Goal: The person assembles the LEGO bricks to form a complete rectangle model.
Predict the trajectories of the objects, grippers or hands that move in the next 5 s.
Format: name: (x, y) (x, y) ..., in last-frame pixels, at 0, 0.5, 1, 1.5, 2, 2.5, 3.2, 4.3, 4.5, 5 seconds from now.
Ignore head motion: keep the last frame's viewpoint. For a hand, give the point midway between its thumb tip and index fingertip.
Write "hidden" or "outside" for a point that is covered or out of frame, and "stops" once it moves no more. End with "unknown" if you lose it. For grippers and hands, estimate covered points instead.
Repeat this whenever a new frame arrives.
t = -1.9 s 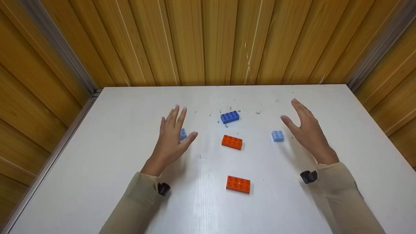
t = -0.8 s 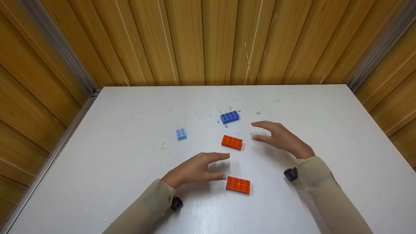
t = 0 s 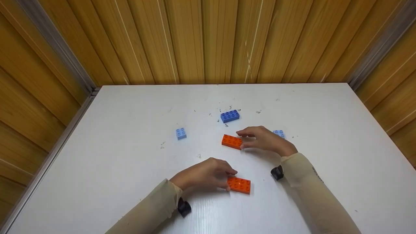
orange 2x4 LEGO brick: (239, 185) (239, 185) (238, 185) (237, 183) (234, 179) (230, 173) (224, 163) (222, 155) stops
orange 2x4 LEGO brick: (232, 142) (232, 142) (232, 141) (233, 142) (235, 143) (238, 145) (242, 148) (247, 152) stops
left hand: (237, 184) (236, 186) (236, 186) (234, 185) (232, 181) (227, 173) (222, 166) (221, 157) stops
right hand: (242, 143) (238, 145) (239, 146) (239, 146) (242, 148) (244, 149) (249, 151) (255, 156) stops

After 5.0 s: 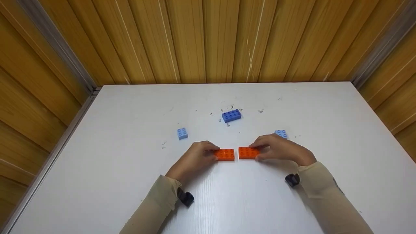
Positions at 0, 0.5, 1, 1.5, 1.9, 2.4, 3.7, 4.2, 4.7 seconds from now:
right hand: (256, 156) (255, 157) (254, 157) (254, 158) (254, 158) (253, 158) (250, 139) (247, 130) (244, 122)

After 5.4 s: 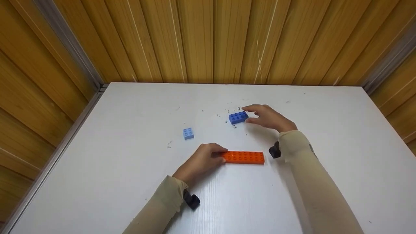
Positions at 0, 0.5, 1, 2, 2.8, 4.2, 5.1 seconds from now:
dark blue 2x4 LEGO brick: (239, 118) (238, 117) (239, 118) (241, 122) (242, 125) (242, 130) (244, 133)
right hand: (248, 117) (246, 117) (246, 118) (248, 124) (249, 128) (249, 133) (251, 137)

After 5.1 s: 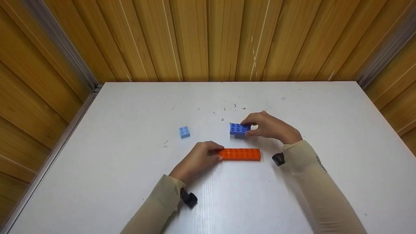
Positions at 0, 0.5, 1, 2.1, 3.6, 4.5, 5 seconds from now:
dark blue 2x4 LEGO brick: (240, 129) (240, 132) (240, 135) (239, 142) (239, 149) stops
right hand: (248, 133) (248, 136) (248, 139) (247, 146) (247, 153) stops

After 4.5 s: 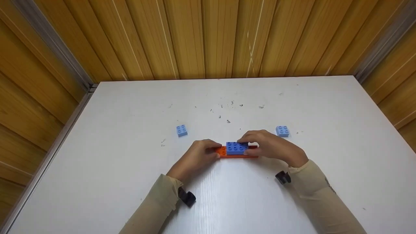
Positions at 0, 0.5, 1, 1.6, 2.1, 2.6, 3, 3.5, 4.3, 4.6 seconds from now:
left hand: (223, 153) (224, 153) (224, 154) (229, 150) (233, 149) stops

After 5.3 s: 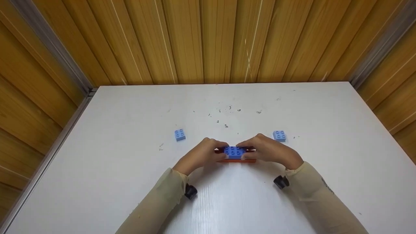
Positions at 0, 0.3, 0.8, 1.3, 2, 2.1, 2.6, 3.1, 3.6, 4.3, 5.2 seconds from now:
right hand: (242, 156) (242, 156) (242, 156) (242, 157) (242, 157) (242, 157) (242, 157) (242, 157) (245, 154) (252, 148) (265, 140)

